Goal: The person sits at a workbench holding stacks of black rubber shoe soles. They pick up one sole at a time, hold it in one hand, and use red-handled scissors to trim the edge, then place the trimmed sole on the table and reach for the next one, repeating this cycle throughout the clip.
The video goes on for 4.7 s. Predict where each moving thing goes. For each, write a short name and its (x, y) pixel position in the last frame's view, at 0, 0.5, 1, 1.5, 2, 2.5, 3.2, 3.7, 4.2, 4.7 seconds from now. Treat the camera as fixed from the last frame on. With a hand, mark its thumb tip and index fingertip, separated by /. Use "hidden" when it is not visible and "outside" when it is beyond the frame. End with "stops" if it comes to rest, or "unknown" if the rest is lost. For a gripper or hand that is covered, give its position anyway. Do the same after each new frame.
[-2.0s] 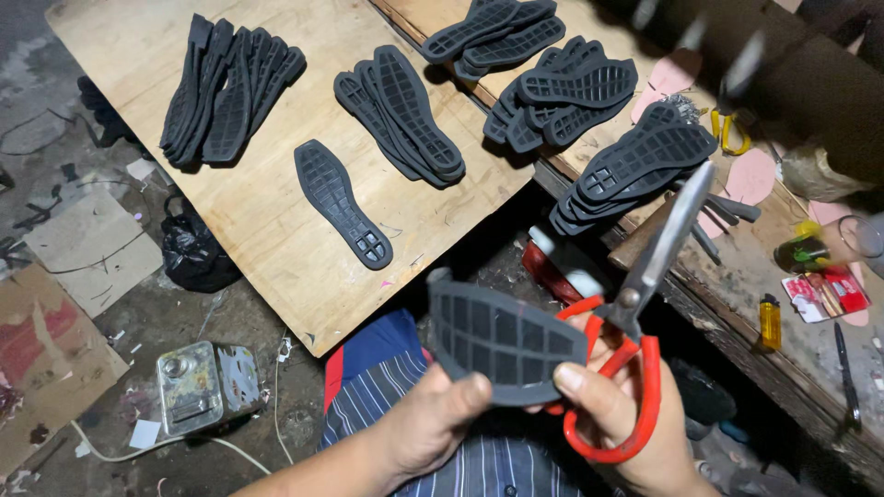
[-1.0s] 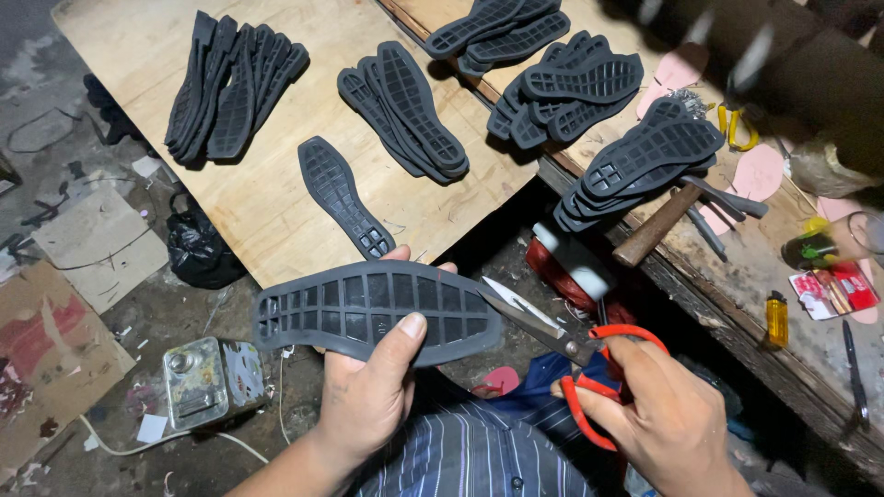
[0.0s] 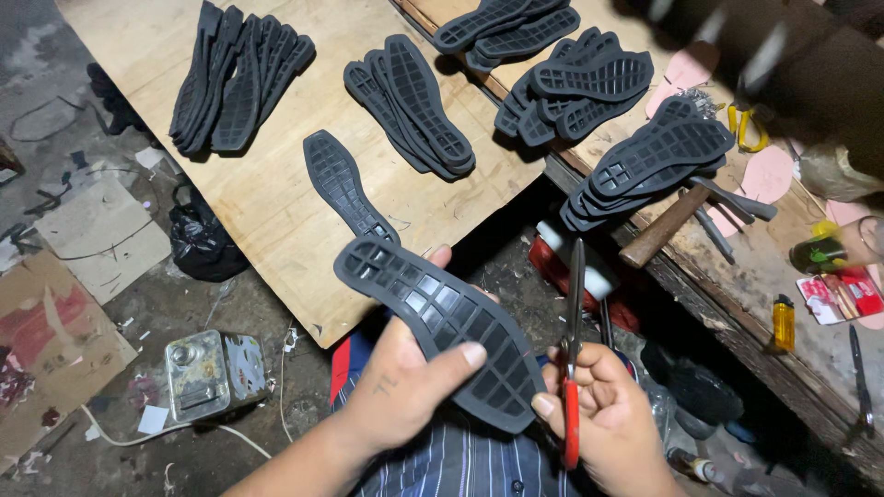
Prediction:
red-handled scissors: (572, 356) (535, 378) (557, 360) (578, 322) (569, 304) (563, 338) (555, 328) (576, 344) (585, 361) (572, 379)
black rubber shoe sole: (442, 326) (448, 316) (478, 320) (465, 281) (445, 274) (438, 262) (349, 195) stops
black rubber shoe sole: (428, 102) (428, 102) (428, 102) (428, 102) (428, 102) (428, 102) (428, 102) (442, 96) (490, 327) (512, 313)
left hand: (470, 347)/(442, 259) (452, 315)/(451, 251) (443, 291)/(485, 258) (445, 249)/(430, 227) (412, 228)/(410, 227) (436, 259)/(429, 227) (423, 160)/(417, 129) (468, 133)/(464, 110) (445, 208)/(472, 202) (485, 270)/(505, 243)
right hand: (541, 404)/(554, 357) (519, 414)/(525, 379) (557, 406)/(537, 385) (576, 347)/(545, 338) (564, 334)/(538, 320) (548, 365)/(542, 351) (534, 346)/(534, 333) (555, 358)/(557, 344) (583, 409)/(568, 359) (553, 414)/(568, 364)

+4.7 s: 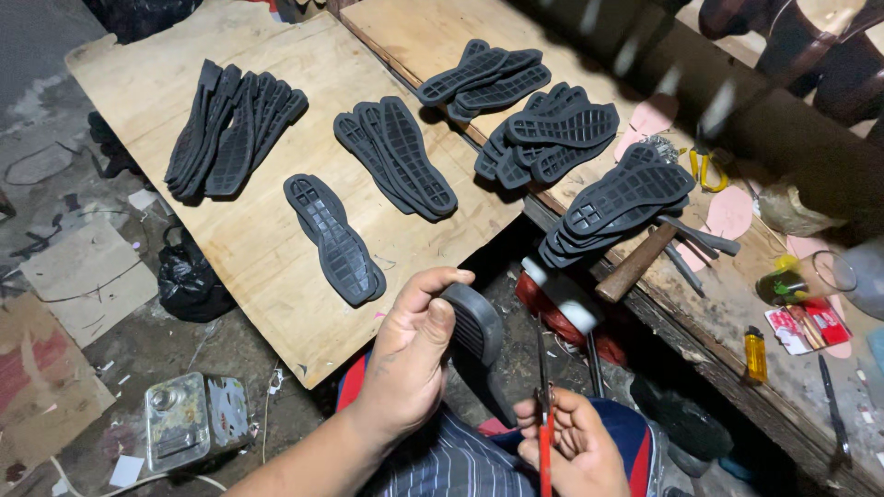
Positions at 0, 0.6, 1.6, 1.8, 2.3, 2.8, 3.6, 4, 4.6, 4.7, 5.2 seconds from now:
red-handled scissors: (544, 411) (558, 411) (541, 384) (540, 386) (556, 386) (579, 395) (637, 409) (705, 405) (533, 433) (520, 422) (484, 407)
black rubber shoe sole: (478, 345) (449, 374) (468, 384) (468, 388) (476, 395) (470, 411) (541, 445) (507, 400) (432, 402) (444, 400) (421, 390)
left hand: (444, 303)/(464, 277) (396, 267)/(478, 254) (408, 312)/(478, 279) (409, 321)/(478, 284) (419, 317)/(495, 297) (439, 313)/(523, 322) (551, 411)/(566, 465) (526, 412)/(578, 404) (538, 422)/(536, 379) (520, 406)/(523, 378) (487, 383)/(489, 359)
right hand: (527, 448)/(541, 396) (541, 456)/(569, 389) (524, 432)/(551, 380) (520, 431)/(549, 380) (549, 433)/(578, 383) (573, 449)/(608, 395) (604, 457)/(605, 415) (658, 418)/(637, 388) (547, 494)/(582, 443) outside/(598, 463) (880, 454)/outside

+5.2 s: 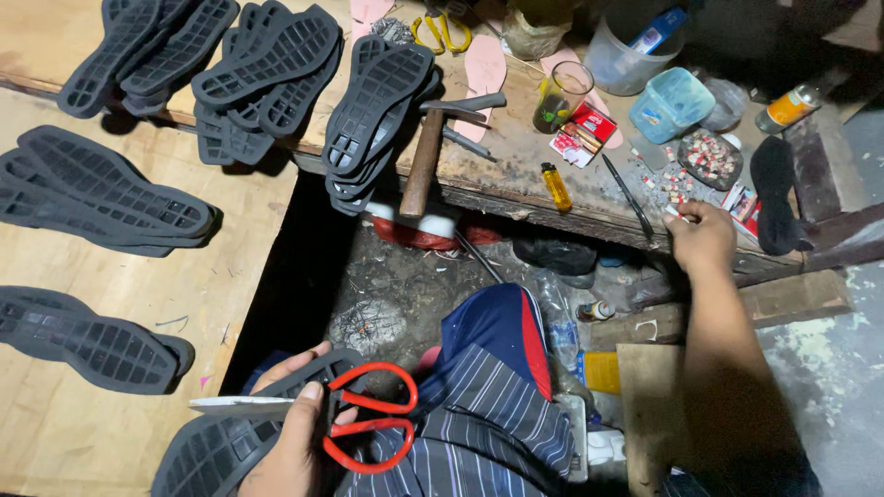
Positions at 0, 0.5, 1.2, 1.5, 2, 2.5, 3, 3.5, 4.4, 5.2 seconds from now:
red-handled scissors: (320, 409) (322, 398) (326, 395) (317, 399) (308, 397) (351, 381) (433, 345) (409, 354) (415, 354) (404, 369)
black rubber shoe sole: (262, 431) (259, 421) (244, 421) (243, 425) (235, 421) (251, 429) (149, 482) outside outside (78, 451)
left hand: (307, 387)/(303, 358) (313, 376)/(310, 348) (316, 375)/(314, 345) (308, 381)/(305, 350) (298, 377)/(294, 346) (352, 376)/(329, 328) (253, 439)/(189, 370) (253, 466)/(182, 395) (224, 468)/(173, 395) (165, 442)/(157, 383)
right hand: (660, 208)/(680, 198) (672, 200)/(677, 199) (672, 197)/(676, 194) (675, 191)/(677, 189) (678, 202)/(685, 200) (399, 406)/(392, 345) (434, 400)/(447, 325) (417, 400)/(430, 338) (429, 401)/(439, 338) (415, 415)/(423, 351)

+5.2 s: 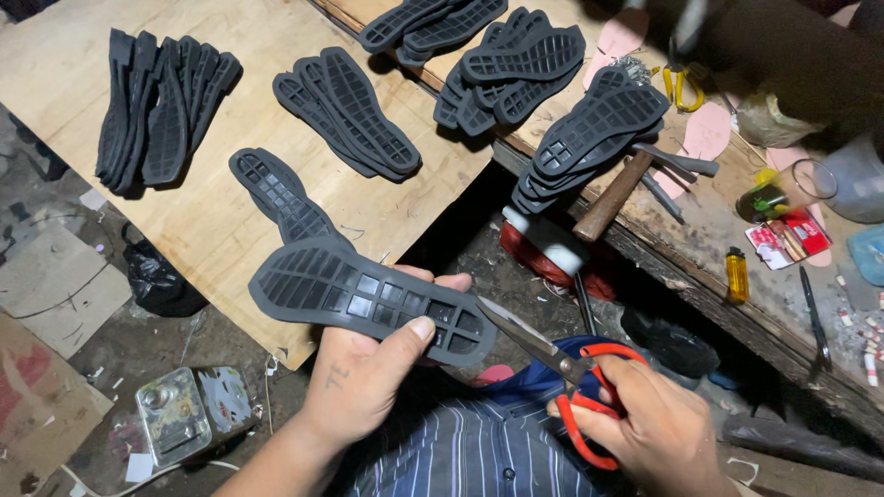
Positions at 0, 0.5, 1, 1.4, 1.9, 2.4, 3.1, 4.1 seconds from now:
red-handled scissors: (572, 370) (569, 375) (570, 380) (570, 381) (570, 378) (538, 357) (512, 354) (435, 323)
black rubber shoe sole: (370, 300) (381, 292) (401, 290) (419, 294) (430, 297) (508, 416) (499, 344) (435, 318)
cigarette stub: (872, 370) (872, 370) (872, 370) (872, 370) (872, 370) (872, 370) (872, 370) outside
left hand: (423, 325)/(430, 280) (424, 326)/(437, 279) (445, 334)/(463, 290) (458, 337)/(478, 300) (474, 348)/(487, 277) (484, 351)/(509, 303) (496, 324)/(511, 310) (425, 296)/(428, 271)
right hand: (563, 413)/(599, 364) (562, 417)/(597, 368) (556, 431)/(586, 371) (553, 433)/(588, 373) (556, 431)/(586, 377) (530, 405)/(512, 384) (531, 405)/(560, 351) (882, 350)/outside

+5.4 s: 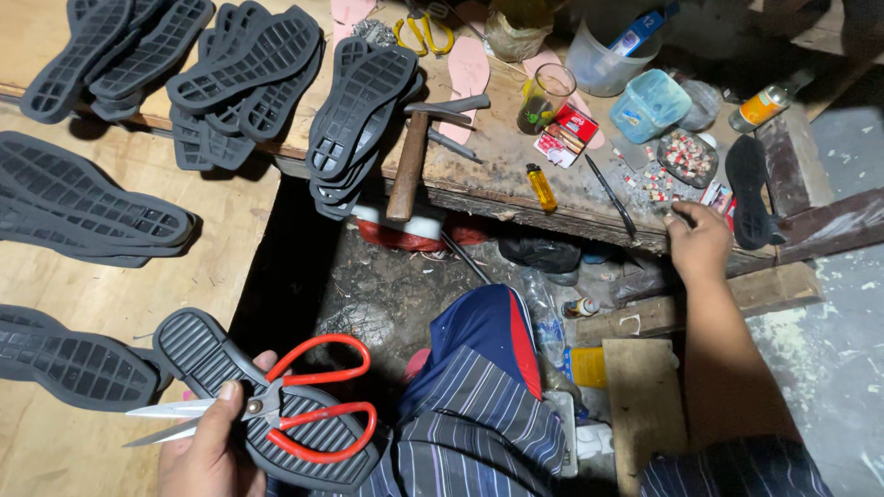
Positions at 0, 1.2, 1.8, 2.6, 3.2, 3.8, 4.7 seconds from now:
red-handled scissors: (262, 406) (291, 423) (276, 415) (278, 402) (265, 413) (332, 413) (304, 406)
black rubber shoe sole: (260, 398) (258, 398) (248, 395) (252, 386) (236, 396) (294, 381) (271, 388)
cigarette stub: (671, 211) (657, 235) (672, 221) (665, 203) (667, 219) (665, 222) (662, 206)
left hand: (230, 390)/(238, 357) (261, 412)/(265, 369) (241, 410)/(235, 365) (245, 397)/(237, 355) (228, 410)/(220, 363) (305, 407)/(305, 361) (272, 402)/(267, 361)
right hand: (657, 201)/(670, 187) (496, 286)/(498, 272) (665, 202)/(676, 202) (659, 187)/(656, 188) (663, 208)/(694, 189) (433, 357)/(431, 342) (655, 187)/(664, 190)

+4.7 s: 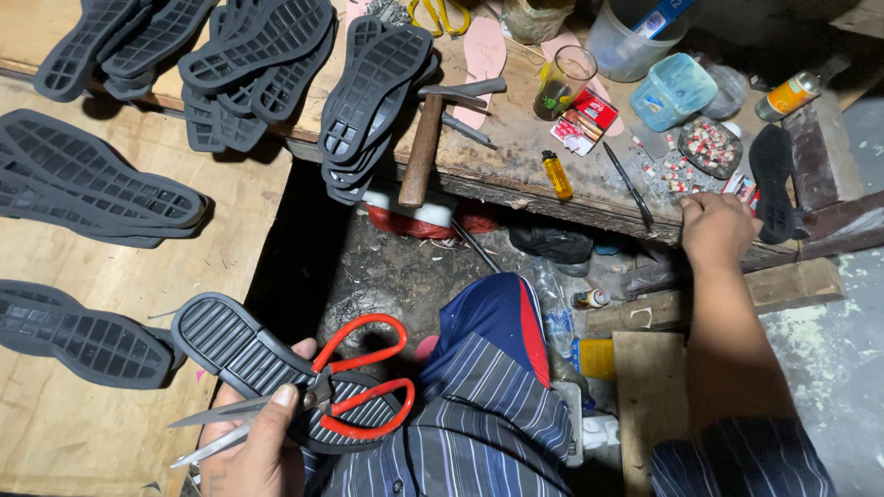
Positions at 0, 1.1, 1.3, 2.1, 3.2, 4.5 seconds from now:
red-handled scissors: (315, 395) (353, 404) (424, 373) (400, 400) (402, 393) (403, 394)
black rubber shoe sole: (283, 376) (300, 369) (278, 389) (139, 416) (123, 417) (147, 410)
cigarette stub: (687, 202) (677, 239) (677, 239) hidden hidden hidden
left hand: (284, 390)/(279, 349) (338, 407)/(316, 349) (294, 413)/(275, 352) (135, 431)/(110, 371) (167, 440)/(146, 404) (185, 435)/(171, 396)
right hand: (678, 181)/(687, 184) (407, 411)/(380, 358) (425, 423)/(397, 359) (418, 458)/(400, 426) (417, 457)/(410, 386) (417, 449)/(407, 389)

